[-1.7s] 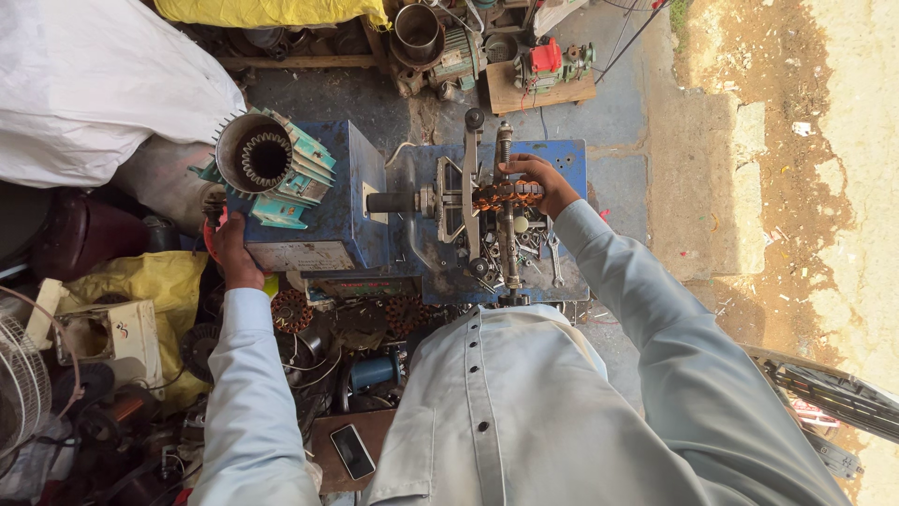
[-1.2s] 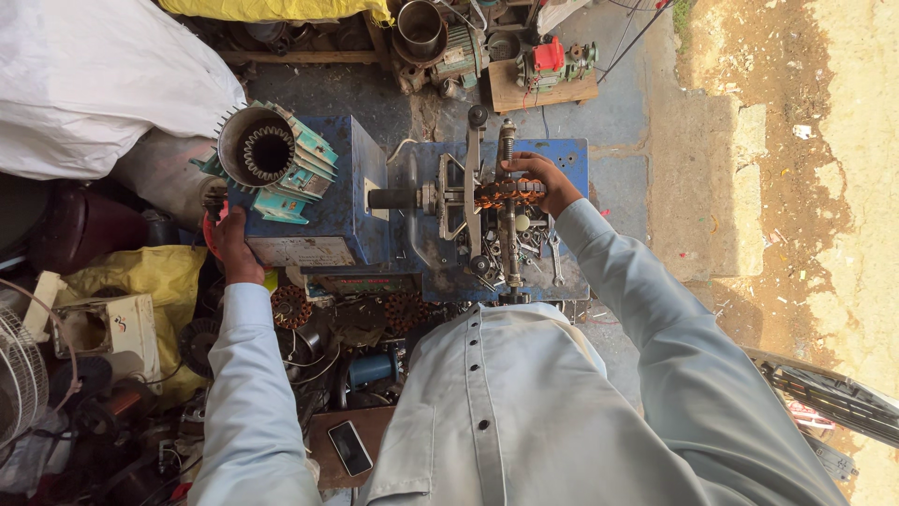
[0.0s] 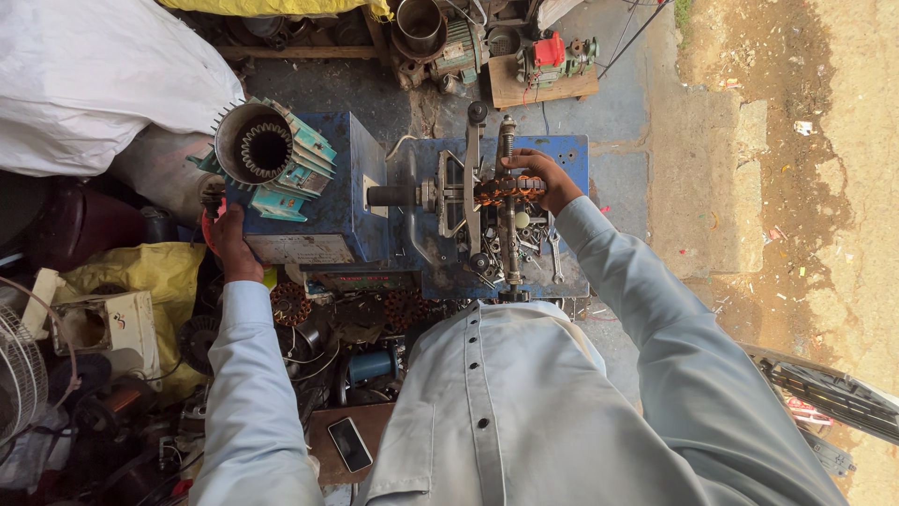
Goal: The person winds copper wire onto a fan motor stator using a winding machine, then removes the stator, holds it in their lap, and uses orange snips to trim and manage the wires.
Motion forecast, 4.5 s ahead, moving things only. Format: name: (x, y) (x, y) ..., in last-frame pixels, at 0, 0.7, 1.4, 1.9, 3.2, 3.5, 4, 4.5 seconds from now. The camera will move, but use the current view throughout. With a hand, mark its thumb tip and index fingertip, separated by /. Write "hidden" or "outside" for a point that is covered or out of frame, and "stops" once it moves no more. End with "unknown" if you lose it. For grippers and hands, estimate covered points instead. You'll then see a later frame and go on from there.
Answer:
copper-wound fan stator with shaft: (508, 190) (510, 189) (510, 188) (512, 187) (529, 198) (532, 198) (541, 195) (530, 195)
left hand: (232, 208)/(233, 208) (234, 210)/(238, 203) (235, 207)/(238, 209) (235, 210)/(230, 207) (502, 236)/(494, 217) (511, 213)/(504, 218) (531, 172)/(516, 170) (522, 243)/(518, 243)
right hand: (507, 159)/(504, 154) (511, 164)/(535, 143) (506, 161)/(509, 148) (511, 163)/(512, 151) (537, 199)/(550, 181) (533, 203)/(557, 174) (534, 201)/(540, 186) (548, 185)/(556, 172)

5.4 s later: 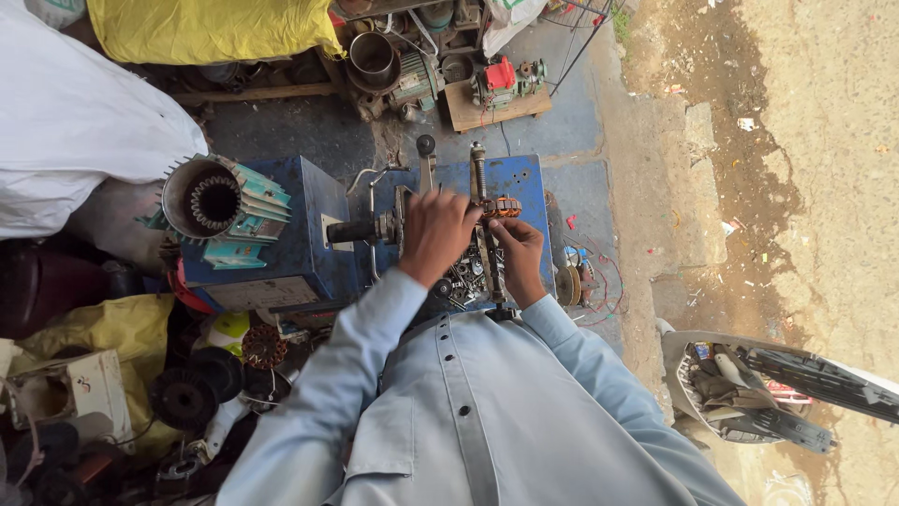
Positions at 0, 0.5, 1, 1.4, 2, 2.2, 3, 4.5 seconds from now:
copper-wound fan stator with shaft: (500, 208) (494, 211) (488, 211) (477, 212) stops
left hand: (478, 212)/(464, 213) (480, 193)/(474, 193) (490, 173)/(479, 167) (471, 163)/(466, 149) (468, 139)/(466, 129) (466, 141)/(464, 128) (488, 154)/(489, 150) (496, 188)/(493, 187)
right hand: (494, 225)/(492, 223) (489, 225)/(488, 224) (492, 219)/(491, 221) (497, 222)/(499, 227) (473, 151)/(482, 164) (473, 154)/(487, 166) (501, 145)/(505, 160) (512, 172)/(500, 152)

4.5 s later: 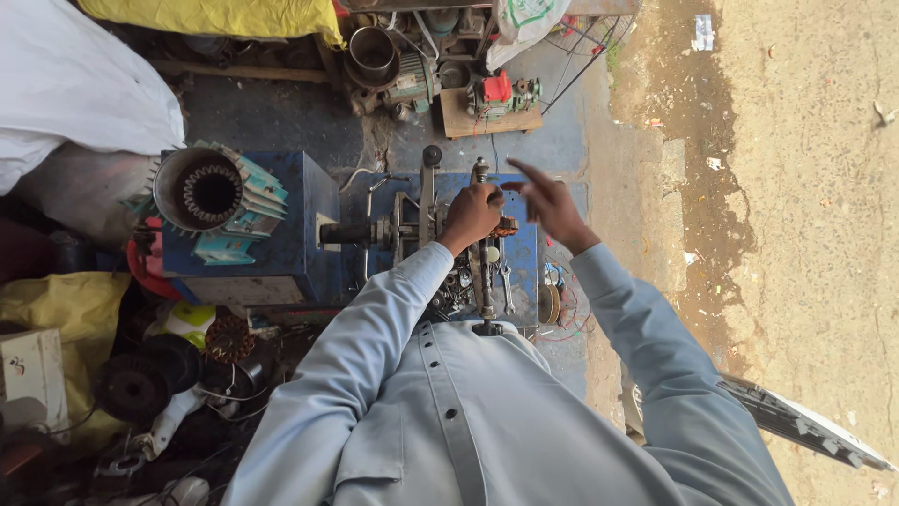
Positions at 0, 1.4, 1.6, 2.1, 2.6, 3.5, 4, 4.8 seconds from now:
copper-wound fan stator with shaft: (503, 226) (503, 226) (503, 226) (503, 226) (503, 226) (491, 232) (488, 234) (506, 253)
left hand: (502, 199)/(499, 197) (506, 200)/(500, 196) (506, 200)/(502, 198) (509, 201)/(505, 195) (507, 198)/(504, 195) (488, 212)/(487, 197) (491, 212)/(493, 201) (479, 299)/(483, 272)
right hand: (525, 186)/(513, 164) (536, 197)/(517, 148) (539, 205)/(509, 166) (543, 190)/(520, 152) (510, 192)/(508, 184) (484, 241)/(489, 241) (496, 245)/(497, 252) (501, 268)/(498, 274)

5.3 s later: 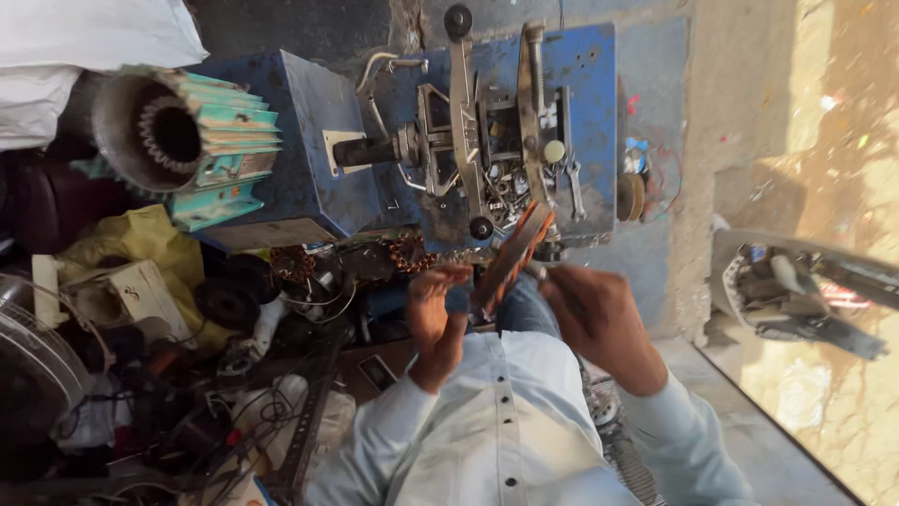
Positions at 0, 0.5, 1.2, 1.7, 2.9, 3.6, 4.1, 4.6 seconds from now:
copper-wound fan stator with shaft: (513, 257) (430, 375) (437, 363) (436, 347) (452, 327) (461, 321) (504, 375) (464, 355)
large black ribbed plastic spool: (232, 295) (232, 295) (232, 295) (232, 295) (114, 247) (118, 281) (403, 309) (433, 329)
left hand: (469, 305)/(451, 274) (398, 367)/(435, 344) (396, 349)/(427, 335) (183, 357)/(206, 332) (160, 242)/(137, 241) (94, 324)/(83, 316) (373, 336)/(368, 323) (416, 352)/(410, 339)
right hand: (546, 288)/(547, 277) (448, 394)/(450, 382) (438, 373)/(443, 367) (445, 353)/(449, 349) (457, 331)/(461, 325) (473, 331)/(476, 326) (519, 382)/(521, 377) (472, 361)/(475, 356)

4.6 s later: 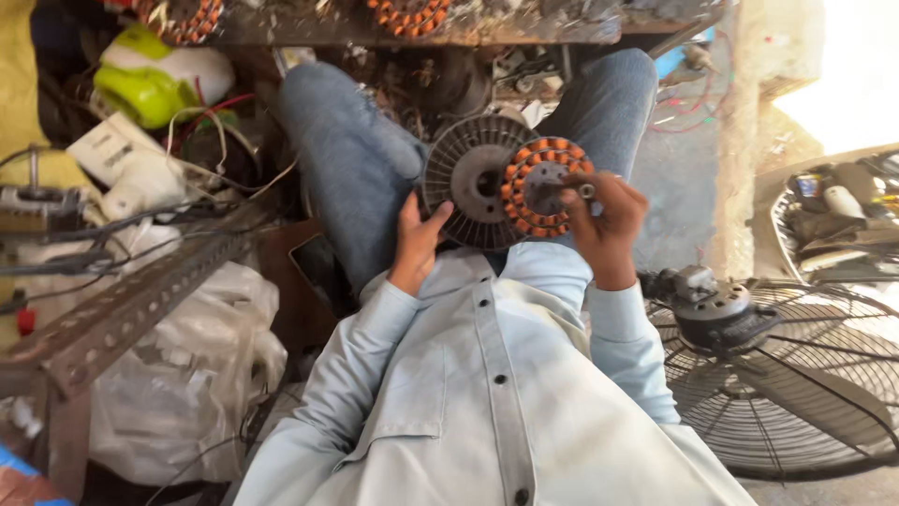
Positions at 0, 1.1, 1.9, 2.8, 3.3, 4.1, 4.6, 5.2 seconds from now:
copper-wound fan stator with shaft: (546, 187) (505, 216) (492, 184) (483, 181) (486, 188) (491, 184) (499, 200) (495, 199)
large black ribbed plastic spool: (478, 183) (498, 197) (498, 197) (492, 190) stops
left hand: (449, 205)/(439, 185) (440, 213)/(435, 195) (446, 212)/(438, 195) (462, 196)/(457, 160) (450, 165)/(454, 146) (493, 194)/(497, 187) (473, 140)/(496, 144) (473, 167)/(482, 152)
right hand: (565, 190)/(571, 183) (497, 222)/(508, 209) (491, 204)/(495, 183) (535, 190)/(537, 172) (520, 152)/(517, 135) (539, 175)/(531, 163) (547, 164)/(524, 172) (542, 164)/(528, 172)

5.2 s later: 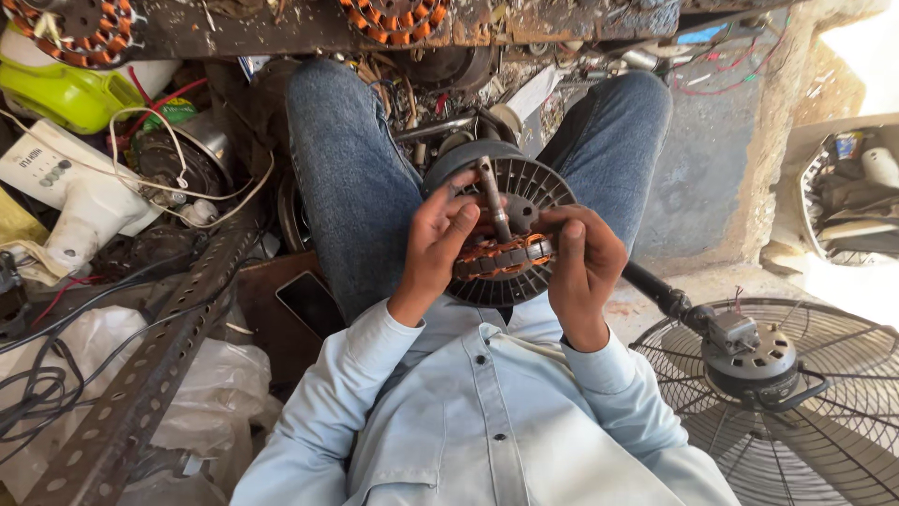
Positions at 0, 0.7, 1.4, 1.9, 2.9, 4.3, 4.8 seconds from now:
copper-wound fan stator with shaft: (503, 254) (502, 272) (523, 234) (527, 238) (526, 268) (513, 280) (513, 280)
left hand: (472, 207)/(483, 174) (519, 305)/(500, 265) (508, 245)/(493, 242) (496, 245)/(489, 242) (494, 299)/(481, 288) (464, 294)/(461, 295) (447, 306)/(452, 304)
right hand: (574, 220)/(548, 217) (520, 290)/(544, 249) (593, 163)/(594, 165) outside (617, 234)/(619, 231) (533, 281)/(526, 266) outside

